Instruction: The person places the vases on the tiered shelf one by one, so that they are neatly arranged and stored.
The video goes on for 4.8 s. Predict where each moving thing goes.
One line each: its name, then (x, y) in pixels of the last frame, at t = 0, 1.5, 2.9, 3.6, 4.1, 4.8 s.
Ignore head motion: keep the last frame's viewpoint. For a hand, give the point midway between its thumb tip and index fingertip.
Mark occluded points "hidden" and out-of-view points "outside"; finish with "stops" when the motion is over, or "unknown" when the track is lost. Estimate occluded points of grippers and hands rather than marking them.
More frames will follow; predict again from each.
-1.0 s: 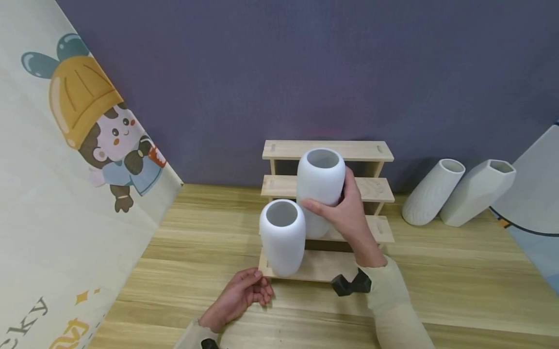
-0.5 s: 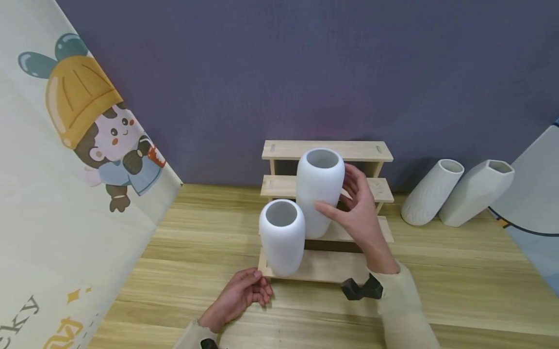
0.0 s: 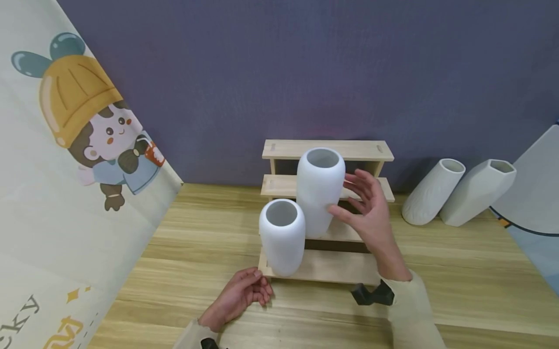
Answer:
right hand: (346, 189) (399, 220) (446, 193) (454, 195) (453, 194) (448, 193)

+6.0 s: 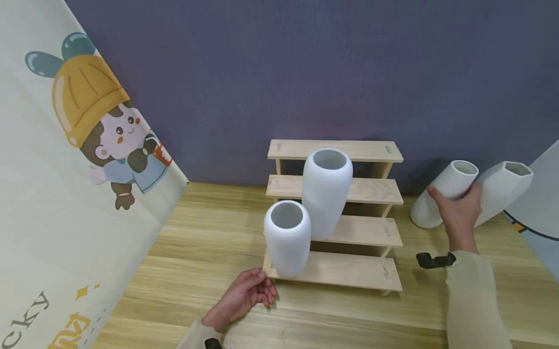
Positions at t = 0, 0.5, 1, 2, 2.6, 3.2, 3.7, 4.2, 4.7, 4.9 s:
white tapered textured vase: (443, 194) (443, 194) (443, 193) (445, 195) (453, 217) (456, 220) (458, 223) (461, 224) (467, 225) (469, 225)
left hand: (269, 283) (269, 283) (269, 282) (268, 282) (255, 293) (255, 293) unknown
right hand: (454, 183) (453, 182) (453, 181) (457, 182) (464, 204) (467, 207) (469, 209) (471, 209) (476, 210) (477, 211)

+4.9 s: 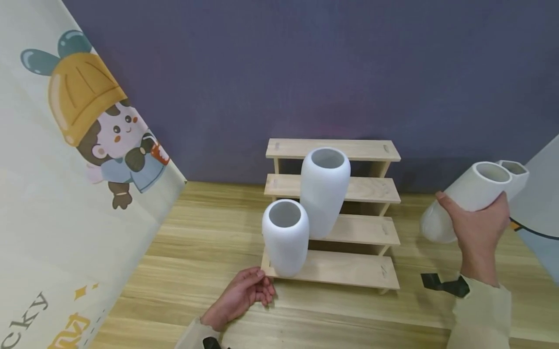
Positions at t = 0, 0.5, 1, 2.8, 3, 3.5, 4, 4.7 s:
white tapered textured vase: (465, 201) (465, 202) (463, 200) (473, 174) (474, 171) (465, 154) (451, 143) (429, 148)
right hand: (470, 188) (468, 188) (466, 187) (473, 159) (472, 157) (460, 141) (445, 130) (423, 134)

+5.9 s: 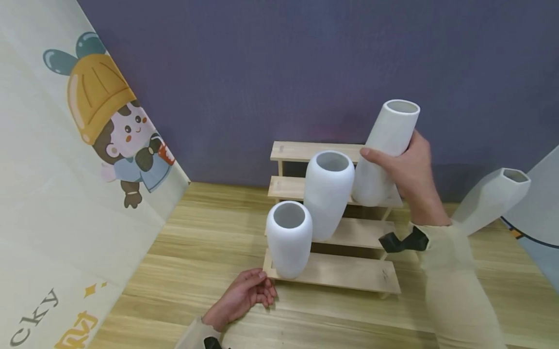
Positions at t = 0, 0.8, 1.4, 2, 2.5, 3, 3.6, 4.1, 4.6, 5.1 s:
white tapered textured vase: (384, 153) (373, 146) (367, 149) (366, 144) (366, 137) stops
right hand: (381, 136) (367, 130) (360, 133) (360, 130) (361, 122) (374, 122) (401, 133) (421, 142) (442, 151) (458, 153)

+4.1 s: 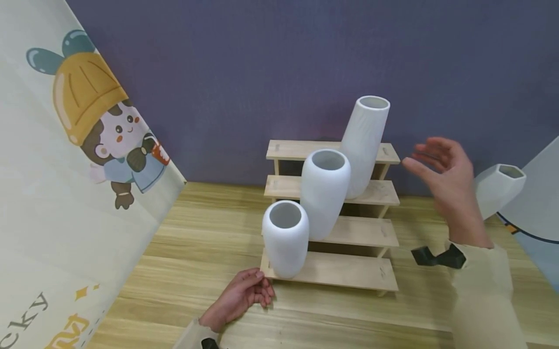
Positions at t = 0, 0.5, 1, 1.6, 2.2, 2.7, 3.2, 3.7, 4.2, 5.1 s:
white faceted hexagonal vase: (492, 193) (492, 193) (492, 193) (492, 193) (492, 193) (492, 193) (492, 193) (492, 193) (492, 193) (484, 182)
right hand: (421, 151) (442, 161) (461, 163) (474, 173) (489, 185) (495, 192) (502, 195) (501, 195) (497, 192) (492, 186)

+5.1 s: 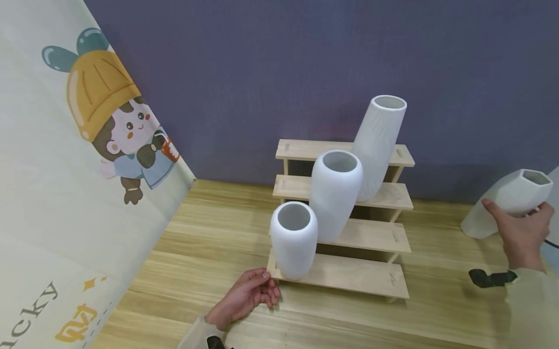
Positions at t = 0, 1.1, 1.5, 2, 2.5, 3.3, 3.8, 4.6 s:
white faceted hexagonal vase: (506, 203) (507, 202) (507, 202) (504, 186) (506, 187) (499, 177) (494, 169) (493, 161)
left hand: (273, 282) (272, 283) (272, 283) (282, 274) stops
right hand: (521, 200) (516, 196) (518, 196) (516, 179) (517, 181) (505, 169) (499, 161) (496, 151)

